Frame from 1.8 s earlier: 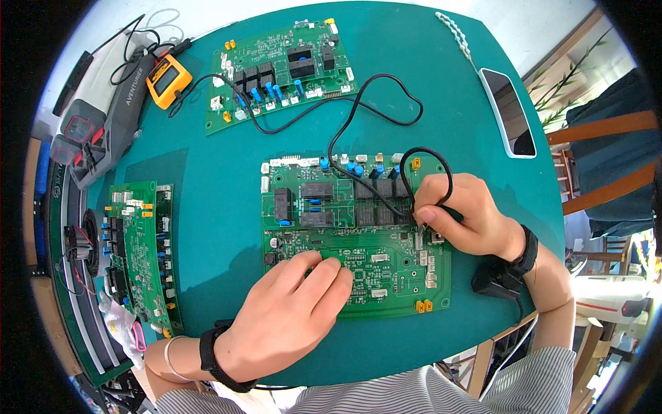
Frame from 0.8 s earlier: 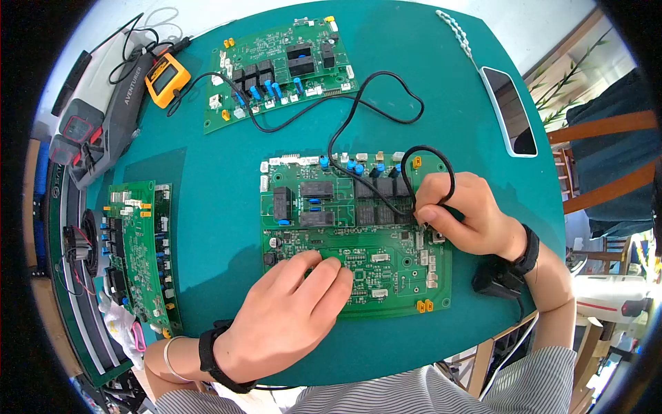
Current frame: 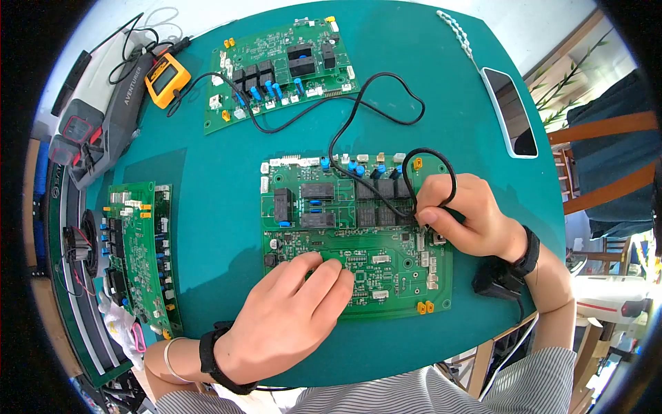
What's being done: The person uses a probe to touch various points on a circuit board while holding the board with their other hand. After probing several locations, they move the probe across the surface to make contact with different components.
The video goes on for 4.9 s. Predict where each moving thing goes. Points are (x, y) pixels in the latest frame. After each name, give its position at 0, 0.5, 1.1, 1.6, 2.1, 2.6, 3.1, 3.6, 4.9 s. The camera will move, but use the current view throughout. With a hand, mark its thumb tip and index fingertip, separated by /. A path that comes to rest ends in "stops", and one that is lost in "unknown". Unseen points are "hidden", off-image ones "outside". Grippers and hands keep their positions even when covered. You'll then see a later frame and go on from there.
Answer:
black probe with cable: (445, 206) (445, 206) (446, 207) (447, 208) (458, 227) (458, 229) (458, 237) (460, 243) (460, 242)
right hand: (414, 218)/(424, 216) (415, 217)/(423, 217) (416, 217)/(425, 216) (415, 217)/(423, 216) (417, 239)/(429, 229) (415, 239)/(430, 229) (416, 243)/(432, 232) (420, 250)/(433, 237) (420, 245)/(436, 237)

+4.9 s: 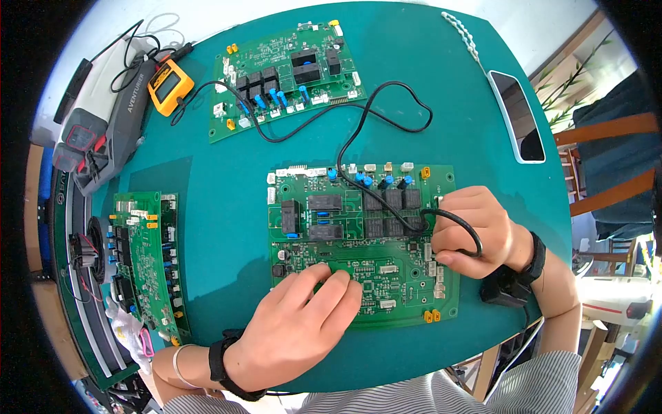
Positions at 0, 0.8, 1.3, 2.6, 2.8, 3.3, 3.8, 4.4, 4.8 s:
black probe with cable: (467, 253) (466, 252) (460, 239) (461, 240) (461, 239) (458, 234) (456, 234) (462, 256) (465, 256)
right hand: (428, 255)/(443, 248) (426, 254)/(444, 246) (422, 248)/(437, 242) (421, 247)/(436, 241) (421, 247)/(437, 241) (419, 244)/(435, 238) (420, 245)/(435, 238) (423, 253)/(447, 244) (424, 255)/(449, 245)

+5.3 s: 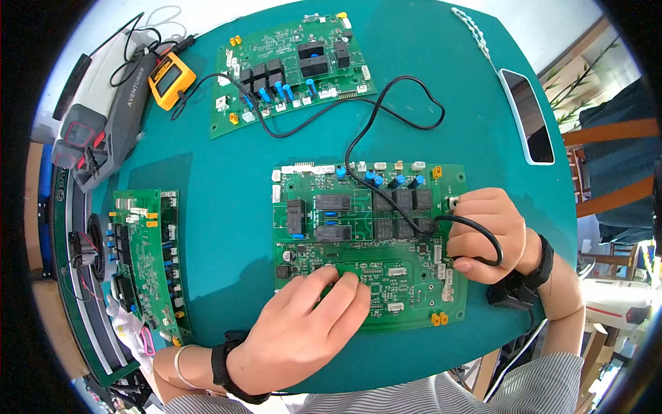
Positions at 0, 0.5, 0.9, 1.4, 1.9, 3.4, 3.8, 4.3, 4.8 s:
black probe with cable: (484, 261) (481, 261) (486, 260) (484, 258) (483, 258) (470, 246) (467, 243) (471, 256) (475, 266)
right hand: (440, 261)/(460, 251) (438, 259)/(462, 249) (440, 259)/(457, 251) (434, 255)/(456, 247) (436, 257)/(459, 248) (430, 251)/(449, 244) (428, 248)/(449, 240) (431, 259)/(455, 247) (435, 267)/(451, 251)

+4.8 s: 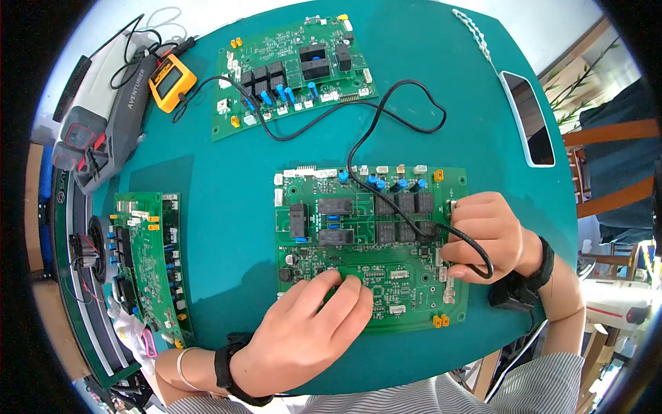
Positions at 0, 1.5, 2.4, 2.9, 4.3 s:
black probe with cable: (476, 269) (479, 256) (476, 252) (478, 253) (483, 251)

